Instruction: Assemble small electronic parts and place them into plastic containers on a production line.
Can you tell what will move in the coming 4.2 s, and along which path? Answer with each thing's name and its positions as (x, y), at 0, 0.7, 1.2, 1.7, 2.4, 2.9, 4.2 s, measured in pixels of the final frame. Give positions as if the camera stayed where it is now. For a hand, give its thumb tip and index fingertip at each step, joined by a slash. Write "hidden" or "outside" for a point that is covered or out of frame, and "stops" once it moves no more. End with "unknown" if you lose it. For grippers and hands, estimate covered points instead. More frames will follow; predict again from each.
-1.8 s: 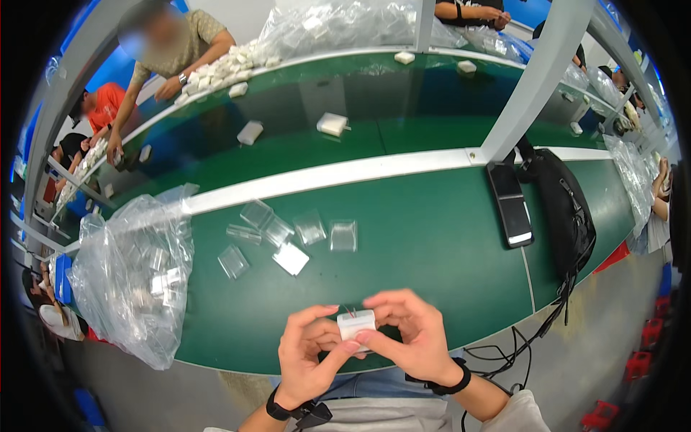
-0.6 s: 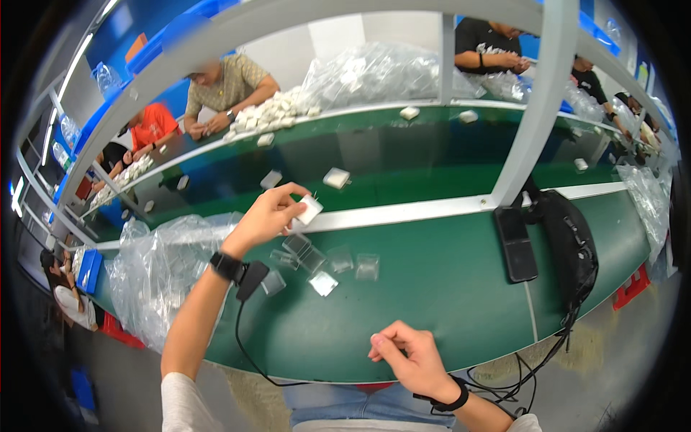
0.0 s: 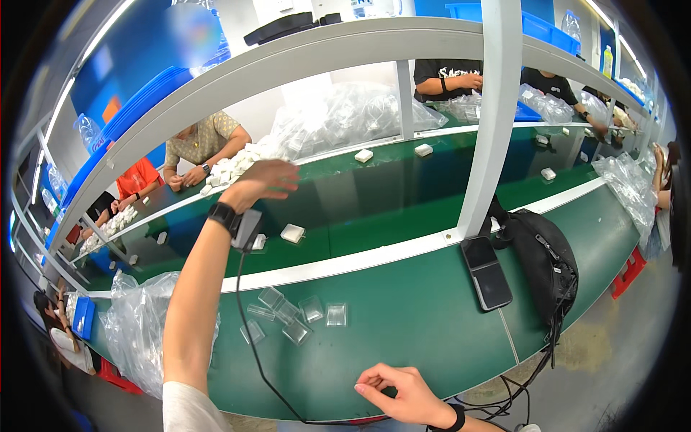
white electronic part with wires: (364, 156) (356, 158) (368, 169) (379, 385) (378, 380) (381, 373) (402, 373)
clear plastic case: (337, 314) (337, 314) (337, 314) (337, 314) (337, 314) (337, 314) (354, 369)
left hand: (295, 175)/(299, 174) (353, 165)/(343, 155) (355, 180)/(351, 174) (371, 392)/(359, 380) (359, 391)/(354, 389) (317, 326)/(348, 307) (357, 385)/(356, 356)
right hand: (359, 394)/(359, 383) (353, 408)/(351, 397) (354, 391)/(356, 382) (363, 396)/(368, 377) (367, 392)/(368, 367) (371, 384)/(375, 370) (383, 382)/(391, 360)

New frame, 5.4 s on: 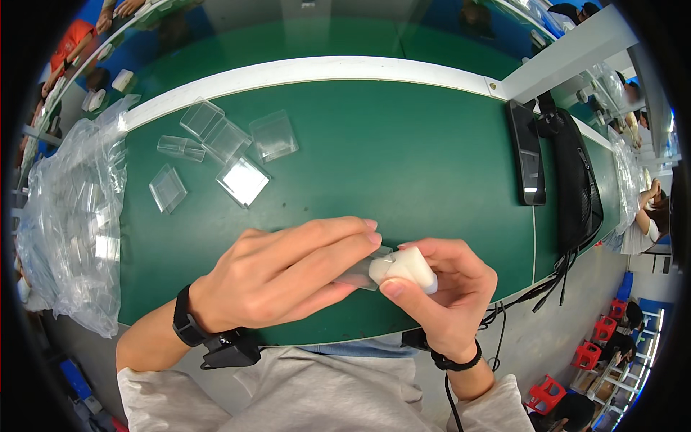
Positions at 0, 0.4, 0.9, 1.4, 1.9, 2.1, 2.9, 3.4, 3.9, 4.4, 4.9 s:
white electronic part with wires: (404, 270) (391, 275) (386, 275) (366, 293) (357, 308) (354, 308) (353, 304) (339, 290) (328, 301) (334, 311) (326, 296)
clear plastic case: (361, 270) (359, 274) (355, 274) (325, 302) (320, 310) (318, 311) (318, 314) (299, 307) (310, 310) (325, 314) (318, 300)
left hand: (348, 272)/(367, 235) (341, 274)/(364, 239) (344, 279)/(363, 241) (339, 308)/(336, 266) (335, 317)/(318, 280) (327, 312)/(317, 277) (336, 320)/(323, 282) (327, 307)/(304, 269) (327, 303)/(320, 274) (326, 307)/(323, 281) (323, 296)/(318, 265)
right hand: (383, 286)/(403, 249) (373, 294)/(389, 254) (379, 282)/(385, 255) (363, 289)/(362, 266) (355, 299)/(352, 288) (355, 299)/(349, 287) (356, 303)/(351, 273) (362, 291)/(367, 279) (352, 300)/(354, 279) (354, 305)/(351, 287) (349, 296)/(342, 269)

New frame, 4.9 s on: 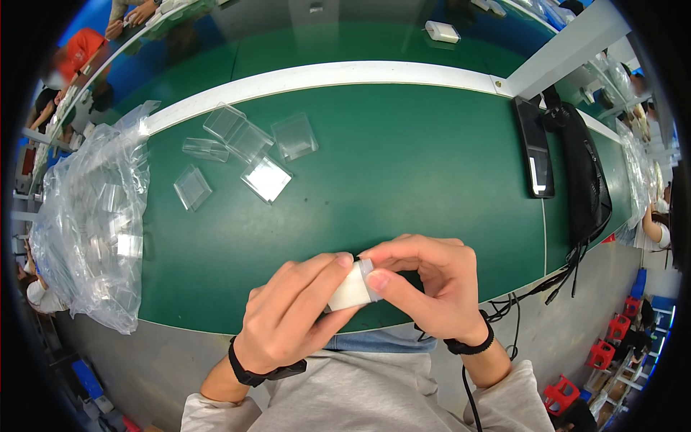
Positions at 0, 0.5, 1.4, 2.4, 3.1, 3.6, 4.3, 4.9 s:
white electronic part with wires: (352, 286) (355, 289) (353, 303) (346, 292) (347, 289) (357, 289) (361, 298) (358, 296)
clear plastic case: (344, 289) (345, 292) (346, 304) (340, 293) (341, 290) (352, 295) (361, 304) (358, 303)
left hand: (349, 288)/(345, 257) (369, 325)/(344, 254) (363, 320)/(350, 270) (358, 303)/(341, 258) (351, 309)/(333, 263) (360, 327)/(327, 275) (358, 309)/(342, 273) (357, 308)/(342, 276)
right hand: (373, 286)/(367, 260) (373, 297)/(372, 258) (377, 295)/(381, 292) (372, 308)/(361, 262) (389, 295)/(376, 234) (380, 295)/(385, 227) (375, 298)/(372, 272) (371, 299)/(369, 279)

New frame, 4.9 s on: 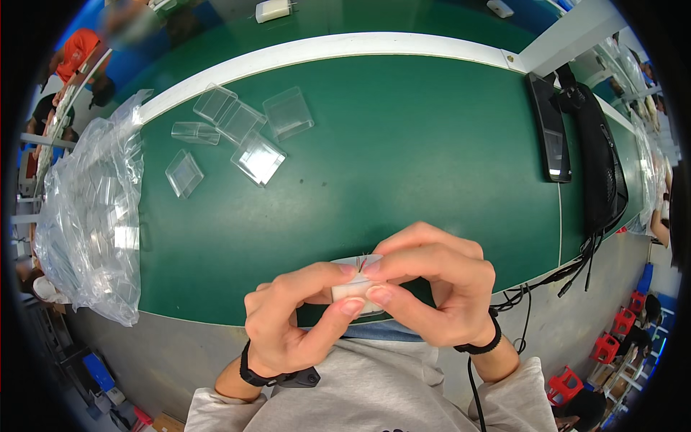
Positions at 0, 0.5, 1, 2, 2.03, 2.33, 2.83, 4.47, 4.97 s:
white electronic part with wires: (357, 287) (357, 284) (350, 269) (348, 274) (348, 274) (342, 265) (345, 180) outside outside
clear plastic case: (357, 295) (357, 292) (347, 278) (348, 279) (348, 280) (342, 271) (341, 186) outside outside
left hand: (358, 299)/(340, 265) (347, 297)/(322, 255) (370, 302)/(344, 219) (345, 287)/(334, 249) (345, 287)/(334, 250) (339, 280)/(323, 238) (345, 194)/(372, 123) unknown
right hand: (372, 291)/(368, 269) (374, 289)/(373, 253) (368, 288)/(358, 239) (374, 282)/(371, 252) (373, 282)/(371, 252) (371, 276)/(370, 242) (383, 260)/(375, 229) (359, 264)/(371, 265) (367, 271)/(377, 269)

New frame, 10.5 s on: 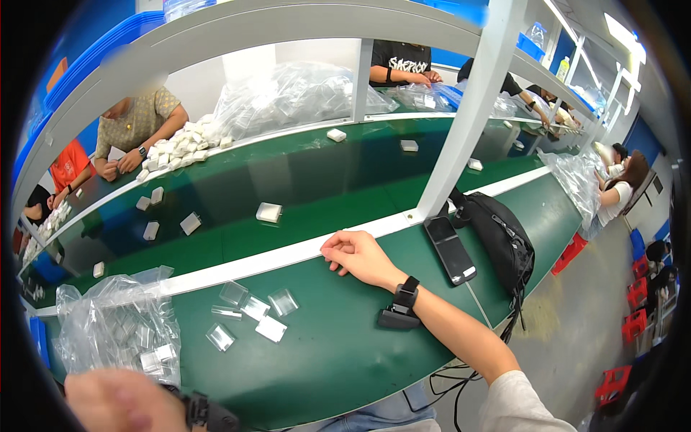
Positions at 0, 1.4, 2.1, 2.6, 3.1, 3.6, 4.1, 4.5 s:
left hand: outside/(83, 402) (384, 330)/(356, 327) (251, 271)/(242, 256) (279, 331)/(254, 276) (246, 296)/(248, 282) (228, 288)/(236, 276) (213, 284)/(219, 279) (243, 300)/(248, 283)
right hand: (325, 251)/(324, 253) (315, 254)/(314, 255) (314, 262)/(314, 263) (313, 264)/(313, 265) (311, 267)/(311, 267) (312, 266)/(312, 265) (311, 267)/(311, 267) (323, 264)/(321, 263)

